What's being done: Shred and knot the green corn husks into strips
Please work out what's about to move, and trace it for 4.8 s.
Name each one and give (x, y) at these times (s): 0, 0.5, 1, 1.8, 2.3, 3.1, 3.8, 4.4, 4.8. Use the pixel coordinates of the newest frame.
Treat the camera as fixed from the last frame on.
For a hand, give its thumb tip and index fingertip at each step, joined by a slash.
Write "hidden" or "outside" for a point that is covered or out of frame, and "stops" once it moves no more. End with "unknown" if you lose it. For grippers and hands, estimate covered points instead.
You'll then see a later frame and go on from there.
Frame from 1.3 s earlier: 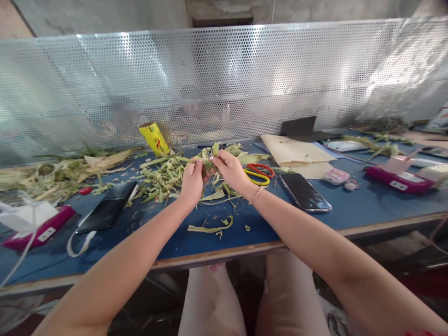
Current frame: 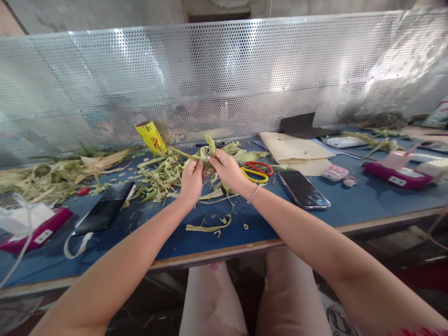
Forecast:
left hand: (204, 159)/(202, 171) (198, 157)/(197, 168) (199, 157)/(202, 166) (209, 162)/(209, 170) (210, 165)/(211, 170) (203, 170)/(207, 163) (205, 165)/(206, 165) (211, 179)/(214, 175) (207, 170)/(205, 169)
right hand: (209, 158)/(215, 165) (207, 156)/(212, 165) (209, 154)/(211, 161) (213, 151)/(213, 157) (212, 152)/(212, 157) (217, 150)/(219, 156) (208, 159)/(211, 161) (212, 158)/(218, 159) (208, 175)/(198, 157)

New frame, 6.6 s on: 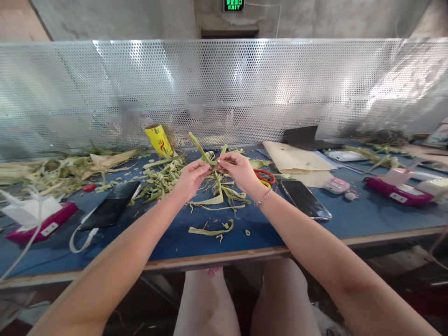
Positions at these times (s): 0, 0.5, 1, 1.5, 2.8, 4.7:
left hand: (210, 167)/(207, 169) (206, 163)/(200, 170) (203, 160)/(200, 165) (212, 168)/(208, 173) (216, 175)/(216, 174) (212, 169)/(209, 178)
right hand: (217, 161)/(220, 161) (218, 165)/(216, 165) (215, 181)/(210, 168) (215, 167)/(223, 173) (215, 167)/(209, 166) (209, 173)/(216, 175)

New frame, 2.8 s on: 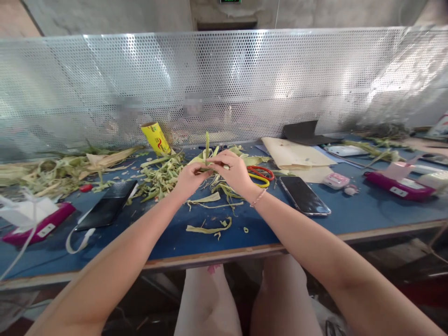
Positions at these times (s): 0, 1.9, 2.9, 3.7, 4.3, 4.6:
left hand: (213, 173)/(213, 172) (209, 167)/(206, 176) (208, 163)/(201, 166) (205, 165)/(203, 166) stops
right hand: (212, 164)/(205, 164) (206, 171)/(213, 173) (213, 165)/(212, 163) (213, 163)/(213, 159) (212, 164)/(214, 161) (223, 154)/(222, 150)

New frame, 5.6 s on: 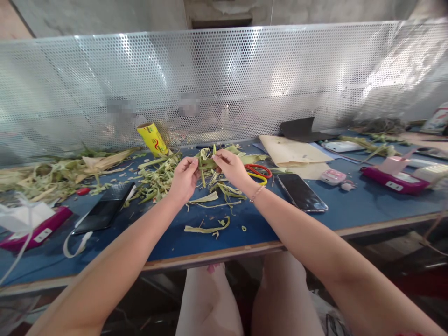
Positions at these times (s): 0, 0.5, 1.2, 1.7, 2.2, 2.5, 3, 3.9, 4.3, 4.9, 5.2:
left hand: (200, 159)/(196, 165) (191, 157)/(191, 166) (187, 156)/(185, 161) (180, 154)/(179, 159) (201, 158)/(207, 168) (206, 168)/(207, 169) (212, 170)/(209, 171) (213, 171)/(212, 164) (207, 163)/(207, 168) (198, 158)/(196, 166) (201, 158)/(199, 165)
right hand: (214, 157)/(215, 163) (208, 166)/(208, 171) (215, 155)/(215, 158) (219, 153)/(220, 156) (218, 152)/(220, 157) (216, 151)/(220, 158) (220, 155)/(223, 162) (220, 153)/(222, 158) (217, 156)/(220, 160) (210, 161)/(212, 165) (212, 157)/(216, 163)

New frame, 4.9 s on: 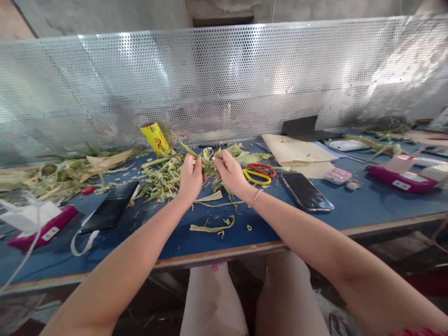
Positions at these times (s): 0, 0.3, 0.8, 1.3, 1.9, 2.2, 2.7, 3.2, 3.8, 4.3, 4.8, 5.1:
left hand: (202, 157)/(200, 165) (205, 157)/(203, 164) (208, 158)/(206, 161) (208, 161)/(203, 168) (204, 157)/(201, 165) (209, 159)/(206, 167) (209, 159)/(205, 168) (206, 157)/(202, 165) (206, 158)/(202, 167) (212, 163)/(210, 171) stops
right hand: (214, 160)/(216, 164) (216, 156)/(220, 161) (221, 153)/(225, 158) (216, 158)/(220, 161) (216, 154)/(219, 159) (219, 153)/(222, 159) (220, 151)/(223, 159) (209, 159)/(213, 164) (212, 159)/(216, 164) (214, 163)/(220, 167) (212, 160)/(216, 165) (212, 160)/(215, 164)

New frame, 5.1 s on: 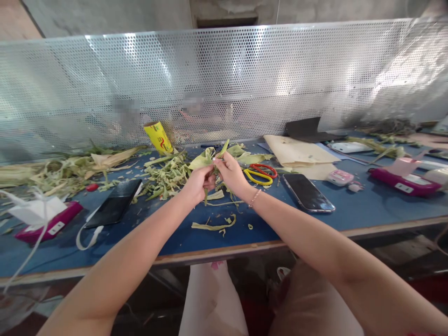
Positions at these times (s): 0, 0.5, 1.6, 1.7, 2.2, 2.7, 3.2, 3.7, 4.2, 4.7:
green corn husk strip: (216, 161) (211, 163) (210, 162) (212, 164) (216, 163) (217, 166) (208, 153) (214, 157) (217, 156) (213, 156)
left hand: (215, 164)/(211, 172) (207, 157)/(204, 165) (201, 156)/(202, 165) (203, 157)/(204, 167) (216, 166)/(216, 176) (218, 172)/(212, 178) (209, 154)/(208, 158) (212, 157)/(210, 161) (214, 159)/(216, 160) (208, 153)/(206, 157)
right hand: (215, 159)/(217, 163) (216, 156)/(217, 159) (216, 153)/(218, 156) (218, 153)/(220, 157) (220, 155)/(223, 160) (217, 161)/(221, 165) (211, 149)/(214, 151) (217, 155)/(221, 159) (217, 151)/(219, 154) (216, 152)/(219, 155)

